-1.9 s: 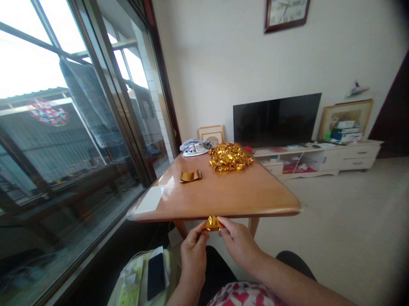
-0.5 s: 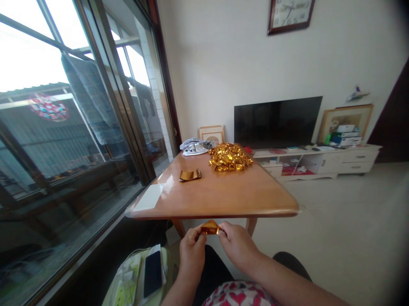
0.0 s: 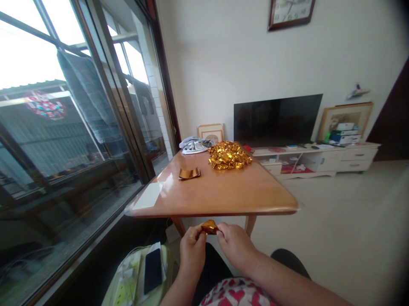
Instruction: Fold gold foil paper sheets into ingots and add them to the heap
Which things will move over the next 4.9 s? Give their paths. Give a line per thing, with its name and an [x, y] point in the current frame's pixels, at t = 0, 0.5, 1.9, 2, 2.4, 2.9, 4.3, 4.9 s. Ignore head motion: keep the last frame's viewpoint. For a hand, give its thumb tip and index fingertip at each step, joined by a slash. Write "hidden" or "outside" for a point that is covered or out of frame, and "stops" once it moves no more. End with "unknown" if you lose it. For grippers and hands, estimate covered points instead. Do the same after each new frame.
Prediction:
gold foil paper ingot: [210, 227] [210, 227] [214, 229] [213, 229] [214, 230] [215, 231] [204, 226] [200, 235]
left hand: [204, 234]/[209, 227] [204, 235]/[208, 226] [207, 234]/[210, 234] [207, 234]/[211, 235] [208, 234]/[208, 234] [207, 236]/[208, 232] [199, 229]/[203, 218] [195, 227]/[201, 226]
right hand: [220, 231]/[218, 238] [221, 233]/[222, 238] [224, 231]/[226, 239] [224, 231]/[227, 239] [226, 230]/[229, 238] [225, 230]/[228, 239] [215, 229]/[216, 243] [214, 229]/[218, 234]

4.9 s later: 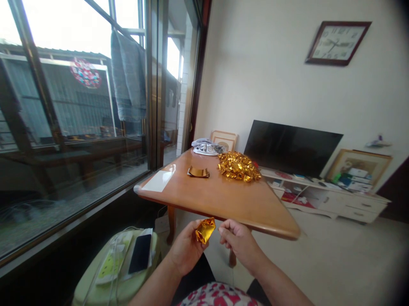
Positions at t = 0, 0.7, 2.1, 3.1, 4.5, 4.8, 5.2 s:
gold foil paper ingot: [205, 230] [204, 239] [205, 238] [206, 240] [210, 231] [211, 227] [212, 227]
left hand: [202, 221]/[207, 222] [204, 225]/[209, 229] [205, 223]/[209, 232] [206, 224]/[209, 233] [198, 215]/[211, 224] [201, 217]/[212, 218] [203, 216]/[214, 219]
right hand: [220, 229]/[222, 235] [217, 238]/[221, 247] [219, 242]/[221, 247] [218, 242]/[222, 250] [224, 236]/[222, 245] stops

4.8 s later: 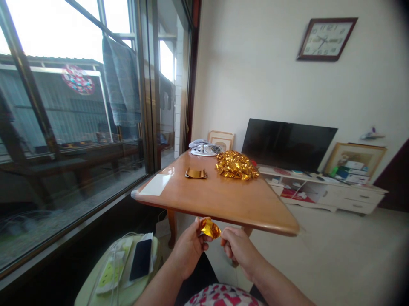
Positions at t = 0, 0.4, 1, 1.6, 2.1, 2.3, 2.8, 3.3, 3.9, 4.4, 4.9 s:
gold foil paper ingot: [210, 229] [210, 229] [213, 220] [211, 225] [213, 222] [214, 221] [212, 217] [212, 219] [215, 219] stops
left hand: [199, 219]/[210, 220] [201, 218]/[213, 221] [211, 234]/[208, 215] [211, 235]/[207, 215] [212, 237]/[204, 213] [196, 222]/[200, 214] [203, 225]/[203, 222] [202, 227]/[202, 222] [205, 231]/[207, 229] [208, 231]/[209, 234] [209, 231]/[210, 236]
right hand: [224, 235]/[222, 244] [222, 235]/[221, 245] [226, 232]/[229, 238] [224, 235]/[227, 242] [225, 232]/[226, 239] [224, 231]/[223, 240] [224, 231]/[224, 239] [224, 231]/[225, 238] [225, 231]/[225, 236] [226, 232]/[224, 236] [225, 233]/[223, 239]

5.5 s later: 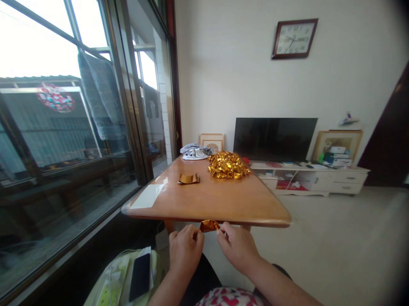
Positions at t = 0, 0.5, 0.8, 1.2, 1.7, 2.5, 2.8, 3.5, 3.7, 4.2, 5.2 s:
gold foil paper ingot: [209, 225] [214, 214] [218, 203] [219, 188] [217, 177] [216, 165] [215, 165] hidden hidden hidden hidden
left hand: [198, 232]/[199, 238] [203, 220]/[203, 226] [208, 207]/[207, 212] [211, 192]/[211, 196] [211, 180]/[210, 184] [214, 162]/[212, 164] [212, 164]/[211, 167] unknown
right hand: [221, 231]/[223, 237] [230, 216]/[230, 224] [238, 203]/[238, 211] [240, 195]/[241, 202] [237, 187]/[236, 191] [237, 188]/[236, 191] [237, 188]/[236, 191] stops

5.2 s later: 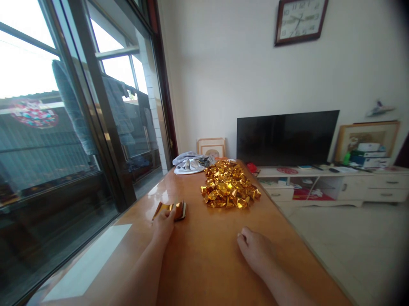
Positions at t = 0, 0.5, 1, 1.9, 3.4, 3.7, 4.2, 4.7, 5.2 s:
gold foil sheet with white back: [167, 209] [166, 202] [182, 213] [221, 241] [229, 238] stops
left hand: [175, 209]/[173, 218] [167, 206]/[167, 209] unknown
right hand: [242, 235]/[246, 244] [242, 234]/[244, 242] [241, 233]/[241, 239] [233, 239]/[230, 220] [241, 239]/[233, 231] [241, 236]/[237, 235] [242, 251]/[249, 258] stops

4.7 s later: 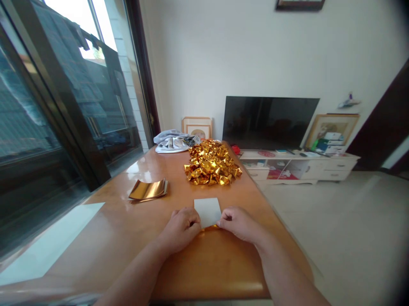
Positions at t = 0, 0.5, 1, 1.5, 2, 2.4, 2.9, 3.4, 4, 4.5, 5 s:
left hand: [197, 224]/[198, 231] [198, 223]/[197, 231] [197, 225]/[195, 230] [196, 221]/[197, 229] [198, 224]/[196, 229] [197, 227]/[194, 231] [196, 227]/[194, 231] [197, 229]/[201, 225] [198, 231]/[214, 231] [198, 231]/[215, 232] [197, 231]/[211, 231]
right hand: [220, 224]/[225, 228] [220, 224]/[226, 229] [223, 226]/[228, 229] [223, 226]/[228, 230] [224, 227]/[228, 230] [223, 227]/[227, 229] [223, 226]/[227, 229] [222, 227]/[227, 228] [223, 227]/[228, 226] [234, 221]/[232, 224] [221, 240]/[218, 238]

